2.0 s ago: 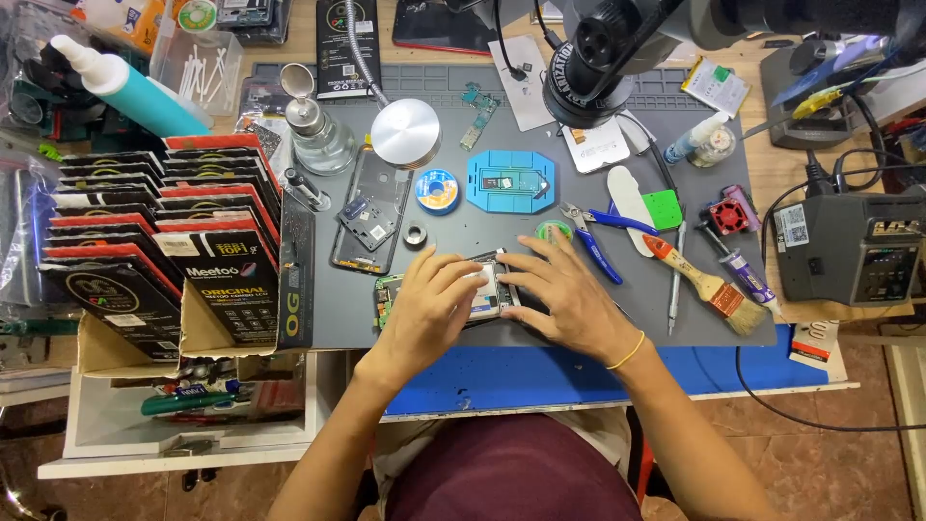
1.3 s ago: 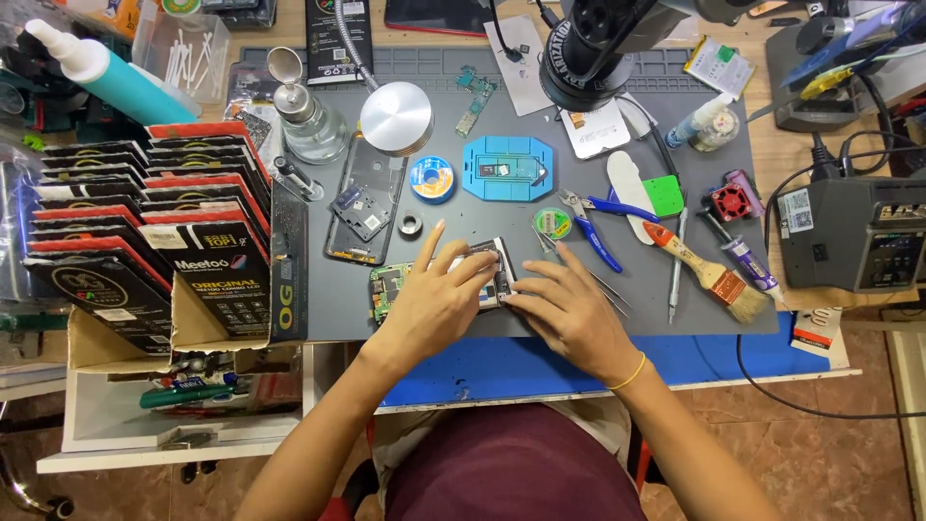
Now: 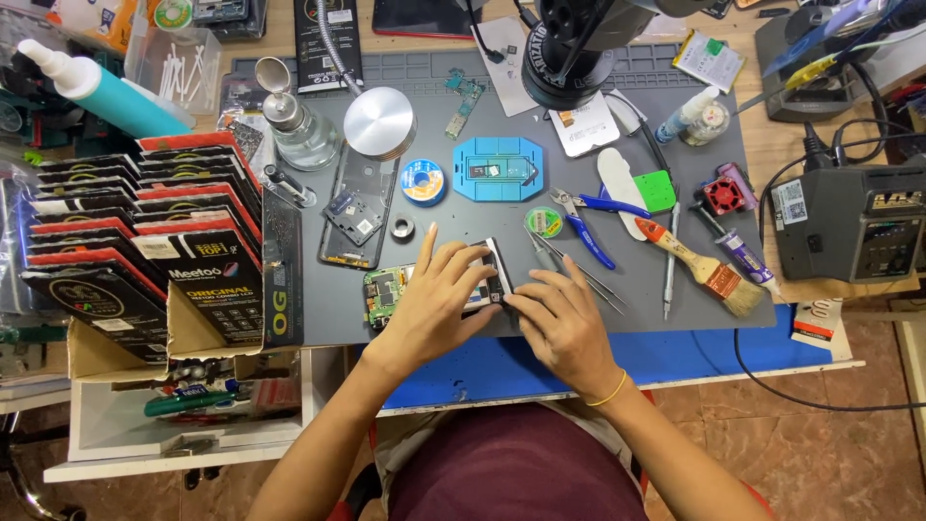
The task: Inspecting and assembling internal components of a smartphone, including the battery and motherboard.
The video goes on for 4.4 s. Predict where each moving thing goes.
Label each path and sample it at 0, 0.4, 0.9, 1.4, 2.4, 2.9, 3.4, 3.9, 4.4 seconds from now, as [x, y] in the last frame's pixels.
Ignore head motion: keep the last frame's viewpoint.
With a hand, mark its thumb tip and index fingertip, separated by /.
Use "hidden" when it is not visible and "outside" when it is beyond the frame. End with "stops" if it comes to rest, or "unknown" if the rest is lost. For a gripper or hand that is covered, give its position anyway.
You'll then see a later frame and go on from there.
left hand: [496, 306]/[494, 273] [495, 308]/[495, 276] [497, 305]/[495, 275] [496, 305]/[494, 268] [494, 317]/[488, 283] [479, 314]/[478, 288] [477, 294]/[479, 279] [487, 279]/[482, 282] [491, 272]/[483, 270]
right hand: [515, 306]/[507, 296] [514, 308]/[503, 299] [513, 306]/[504, 297] [514, 290]/[508, 282] [494, 253]/[488, 250] [494, 259]/[493, 252] [498, 260]/[491, 252] [510, 289]/[497, 260] [504, 313]/[496, 250]

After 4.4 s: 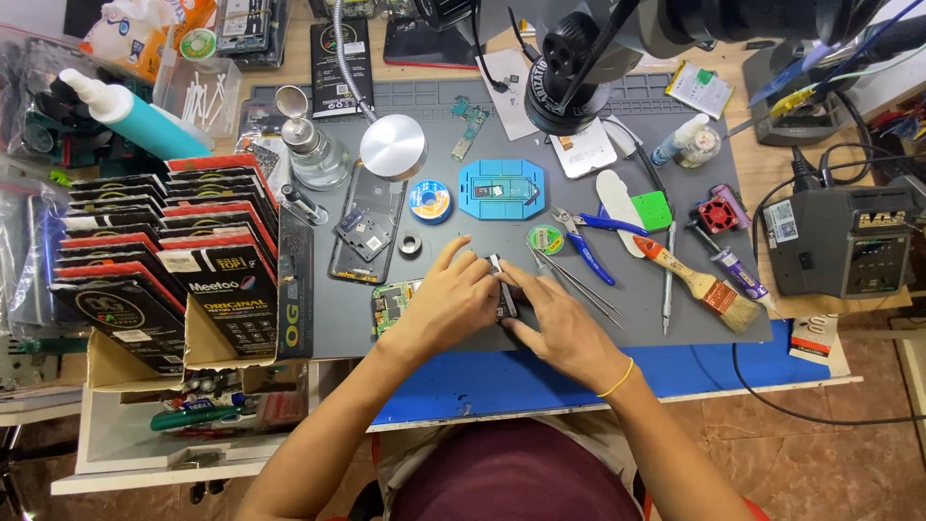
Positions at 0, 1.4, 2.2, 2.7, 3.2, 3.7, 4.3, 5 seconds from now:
gray precision screwdriver: [547, 275] [547, 275] [547, 275] [547, 275] [547, 275] [547, 275] [526, 246] [495, 232]
left hand: [495, 288]/[488, 286] [485, 319]/[492, 305] [477, 317]/[495, 302] [472, 315]/[494, 303] [478, 310]/[493, 298] [499, 314]/[492, 300] stops
right hand: [508, 327]/[500, 266] [501, 317]/[491, 287] [502, 319]/[492, 288] [518, 336]/[504, 324] [509, 334]/[505, 323] [543, 310]/[533, 303] [530, 256]/[534, 243] [490, 244]/[489, 241]

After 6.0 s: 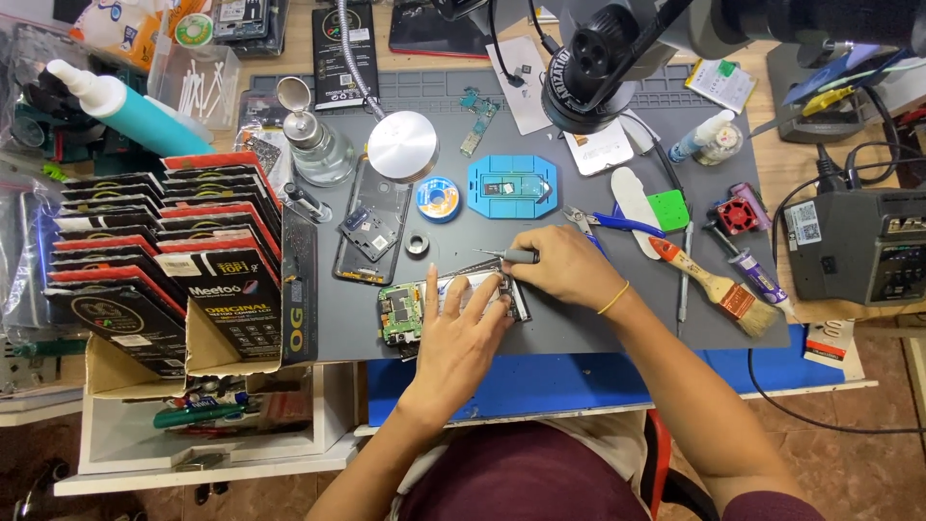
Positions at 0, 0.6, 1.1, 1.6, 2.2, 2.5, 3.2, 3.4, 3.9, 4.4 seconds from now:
gray precision screwdriver: [519, 256] [551, 243] [546, 243] [529, 238] [522, 251] [520, 257] [533, 250] stops
right hand: [511, 270]/[510, 267] [551, 255]/[533, 228] [537, 254]/[538, 243] [528, 251]/[543, 215] [517, 266]/[522, 241] [515, 268]/[517, 254] [530, 265]/[547, 239] [542, 256]/[565, 229] stops

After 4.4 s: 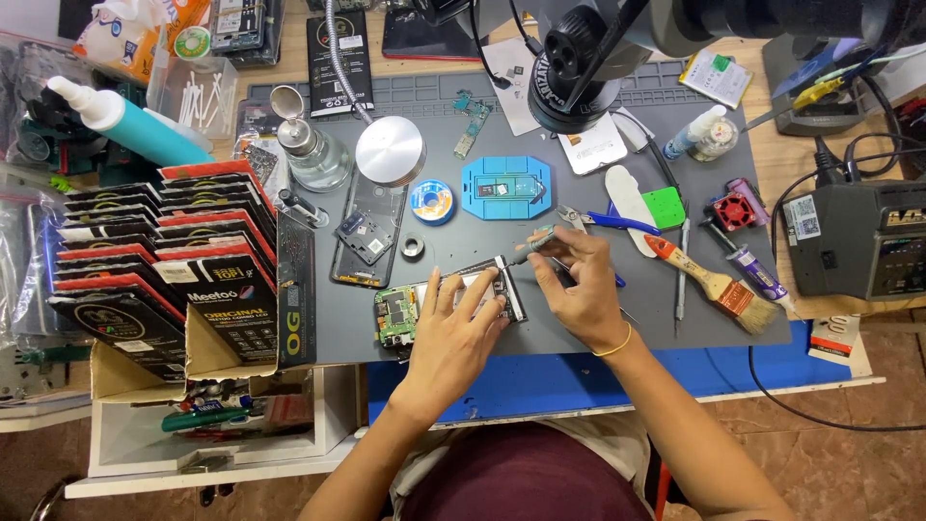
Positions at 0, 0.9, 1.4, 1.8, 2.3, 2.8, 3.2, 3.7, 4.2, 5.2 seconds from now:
gray precision screwdriver: [530, 246] [509, 260] [505, 260] [505, 258] [518, 220] [514, 224] [554, 235] [566, 242] [558, 253] [541, 271]
left hand: [504, 318]/[500, 303] [504, 318]/[500, 303] [505, 317]/[499, 303] [506, 318]/[499, 305] [504, 320]/[497, 305] [503, 316]/[499, 304] [505, 307]/[498, 302] [501, 308]/[499, 298] [516, 290]/[509, 283] [504, 315]/[504, 305]
right hand: [533, 258]/[558, 228] [515, 266]/[510, 247] [504, 267]/[506, 245] [497, 272]/[503, 247] [515, 235]/[535, 203] [512, 236]/[533, 204] [554, 246]/[586, 219] [565, 250]/[597, 225] [563, 260]/[601, 228] [537, 281]/[564, 250]

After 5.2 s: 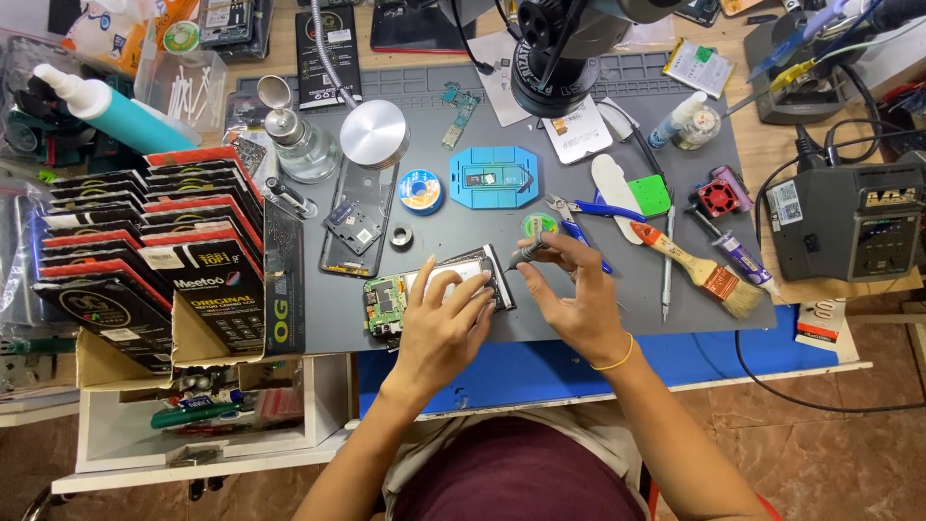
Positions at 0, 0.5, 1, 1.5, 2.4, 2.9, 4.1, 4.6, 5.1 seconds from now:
gray precision screwdriver: [527, 255] [507, 253] [498, 264] [500, 264] [507, 259] [527, 263] [509, 280] [509, 289] [505, 302]
left hand: [492, 302]/[492, 291] [488, 305]/[488, 293] [488, 305]/[489, 294] [438, 249]/[435, 248] [460, 284]/[447, 275] [476, 291]/[463, 280] [497, 335]/[498, 312] stops
right hand: [523, 266]/[549, 233] [505, 269]/[518, 236] [501, 270]/[492, 250] [506, 270]/[498, 255] [506, 270]/[522, 231] [525, 275]/[573, 239] [513, 295]/[524, 261] [512, 304]/[521, 270] [511, 311]/[500, 291]

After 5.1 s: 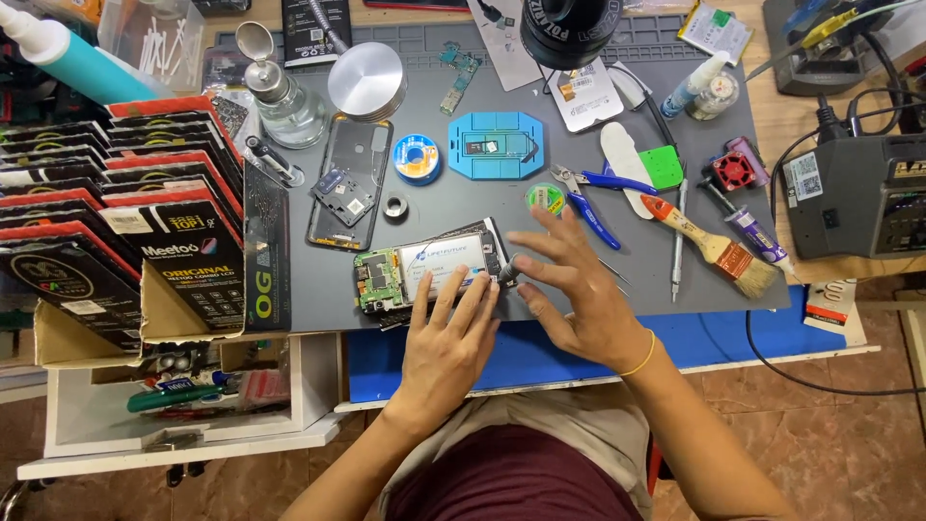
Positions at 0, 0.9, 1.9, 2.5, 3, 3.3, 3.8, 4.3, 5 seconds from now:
gray precision screwdriver: [509, 272] [509, 272] [533, 212] [537, 210] [549, 208] [552, 239] [529, 249] [521, 247] [498, 265]
left hand: [495, 318]/[497, 285] [496, 319]/[499, 285] [361, 218]/[331, 171] [349, 196]/[348, 194] [404, 216]/[388, 206] [448, 247]/[440, 231] [455, 258]/[450, 240] [470, 269]/[457, 243] [359, 236]/[353, 210]
right hand: [515, 283]/[505, 259] [511, 282]/[507, 262] [528, 222]/[571, 205] [529, 219]/[572, 199] [543, 219]/[593, 198] [547, 253]/[613, 224] [525, 263]/[587, 240] [514, 263]/[574, 228] [503, 279]/[506, 248]

